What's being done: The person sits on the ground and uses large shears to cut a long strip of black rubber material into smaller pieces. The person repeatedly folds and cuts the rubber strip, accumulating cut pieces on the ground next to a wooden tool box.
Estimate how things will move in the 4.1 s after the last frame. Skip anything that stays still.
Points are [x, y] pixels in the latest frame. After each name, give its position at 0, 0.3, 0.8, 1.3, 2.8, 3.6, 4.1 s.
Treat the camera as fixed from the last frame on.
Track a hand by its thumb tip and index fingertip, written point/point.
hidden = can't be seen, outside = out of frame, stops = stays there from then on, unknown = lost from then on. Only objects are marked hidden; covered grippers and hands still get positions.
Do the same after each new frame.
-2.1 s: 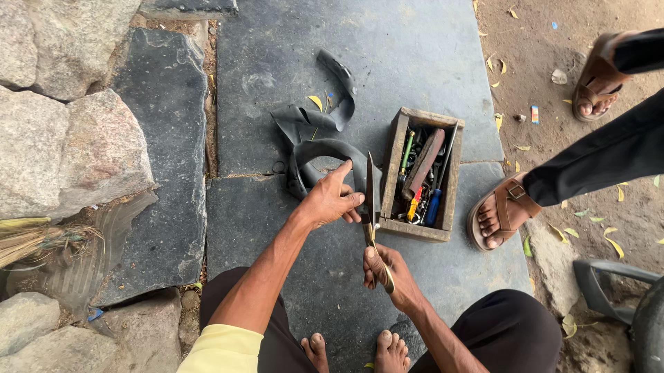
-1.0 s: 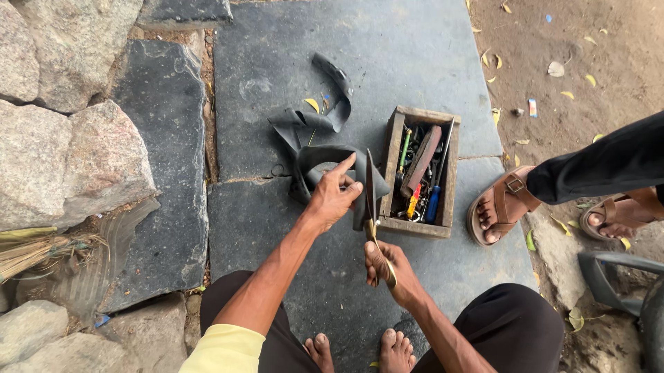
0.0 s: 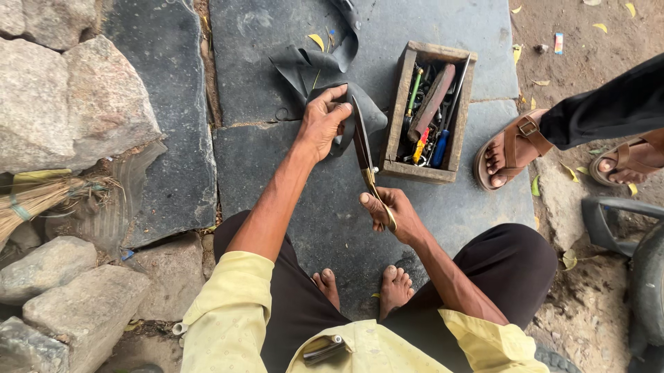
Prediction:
long black rubber strip: [327, 82] [323, 83] [331, 75] [324, 68] [331, 82] [331, 87] [332, 88]
left hand: [351, 106]/[350, 87] [348, 110]/[351, 99] [351, 110]/[353, 85] [348, 102]/[350, 69] [354, 112]/[351, 112] [354, 116]/[353, 110] [358, 125]/[352, 110]

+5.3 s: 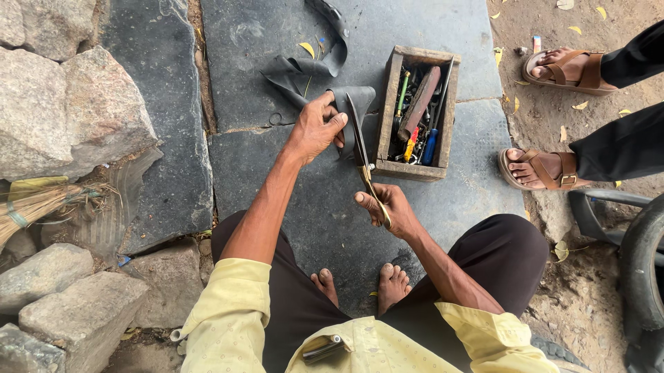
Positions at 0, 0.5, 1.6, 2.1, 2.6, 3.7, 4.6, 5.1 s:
large brass-handled shears: [364, 167] [363, 167] [364, 167] [352, 181] [380, 166] [368, 158] [362, 159] [362, 159]
long black rubber strip: [328, 89] [327, 89] [332, 91] [307, 96] [337, 69] [342, 98] [336, 85] [333, 94]
left hand: [347, 115]/[350, 104] [346, 116]/[345, 106] [348, 125]/[339, 100] [321, 117]/[324, 105] [355, 104]/[344, 81] [353, 136]/[339, 90] [348, 112]/[344, 93] [353, 122]/[335, 87]
right hand: [358, 197]/[370, 209] [358, 196]/[371, 210] [358, 196]/[369, 210] [347, 212]/[348, 214] [376, 197]/[375, 200] [367, 182]/[370, 197] [361, 186]/[365, 201] [362, 184]/[365, 198]

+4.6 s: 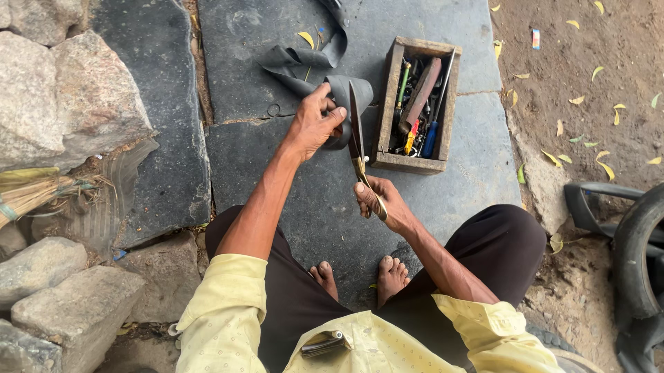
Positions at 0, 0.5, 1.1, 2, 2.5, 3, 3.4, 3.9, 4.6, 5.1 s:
left hand: [345, 110]/[340, 90] [350, 121]/[331, 84] [333, 93]/[339, 100] [338, 116]/[333, 97] [345, 130]/[334, 91] [342, 111]/[333, 85] [343, 111]/[332, 81] [347, 122]/[340, 88] [333, 97]/[330, 94] [343, 113]/[339, 109]

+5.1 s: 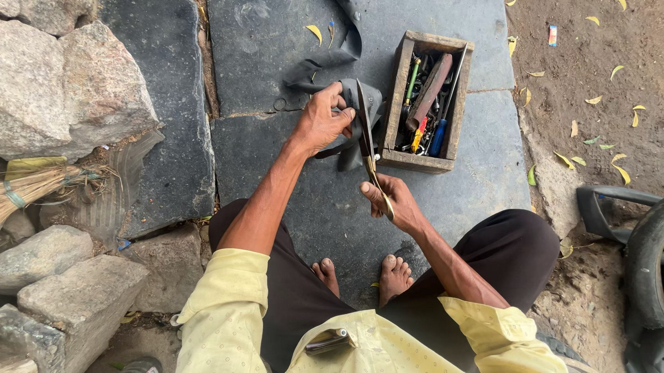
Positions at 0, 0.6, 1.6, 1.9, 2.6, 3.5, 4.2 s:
left hand: [353, 111]/[350, 106] [353, 122]/[347, 102] [347, 111]/[342, 85] [352, 128]/[337, 86] [341, 103]/[342, 87] [351, 123]/[349, 100] [350, 114]/[343, 84]

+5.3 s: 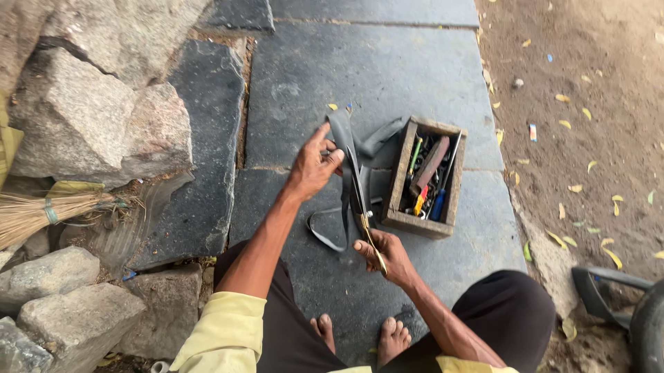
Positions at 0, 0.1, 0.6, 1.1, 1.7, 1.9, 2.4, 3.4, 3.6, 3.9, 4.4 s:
large brass-handled shears: [362, 214] [361, 215] [364, 209] [366, 205] [360, 218] [362, 212] [366, 208] [370, 212] [369, 215] [373, 225] [366, 215]
long black rubber strip: [345, 143] [343, 141] [351, 159] [359, 162] [351, 163] [351, 164] [360, 168] [367, 174] [364, 170] [381, 168] [362, 167]
left hand: [340, 155]/[327, 124] [337, 152]/[324, 121] [348, 167]/[338, 136] [354, 176]/[345, 144] [334, 154]/[321, 129] [341, 163]/[327, 133] [350, 170]/[339, 138] [351, 155]/[354, 172] [346, 153]/[345, 159] [373, 164]/[369, 158] [338, 155]/[331, 143]
right hand: [356, 244]/[367, 253] [356, 245]/[366, 254] [360, 235]/[362, 247] [365, 229]/[365, 244] [353, 246]/[362, 253] [360, 239]/[361, 249] [364, 232]/[366, 246] [357, 236]/[365, 245] [363, 248]/[370, 255] [373, 264]/[379, 263] [360, 249]/[362, 254]

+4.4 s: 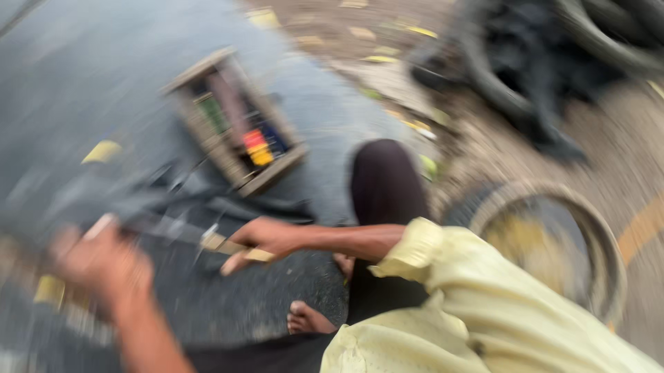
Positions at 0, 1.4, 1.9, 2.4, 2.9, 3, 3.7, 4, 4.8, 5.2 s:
large brass-handled shears: [205, 239] [193, 238] [194, 236] [195, 237] [197, 235] [194, 235] [197, 238] [196, 236] [195, 228] [198, 237]
long black rubber strip: [156, 204] [119, 218] [134, 216] [139, 212] [141, 209] [143, 210] [127, 222] [138, 214] [156, 206] [140, 226]
left hand: [115, 223]/[91, 223] [116, 230]/[85, 214] [143, 228]/[131, 215] [129, 218]/[92, 202] [138, 219]/[102, 204] [146, 216]/[105, 201] [105, 222]/[101, 213] [133, 220]/[123, 210] [165, 217]/[133, 204] [109, 215]/[109, 203]
right hand: [229, 274]/[244, 264] [214, 264]/[237, 257] [211, 262]/[236, 254] [211, 261]/[233, 258] [212, 261]/[238, 257] [211, 257]/[236, 256] [215, 265]/[240, 256] [211, 261]/[235, 257] [210, 251]/[236, 251] [216, 263]/[240, 254]

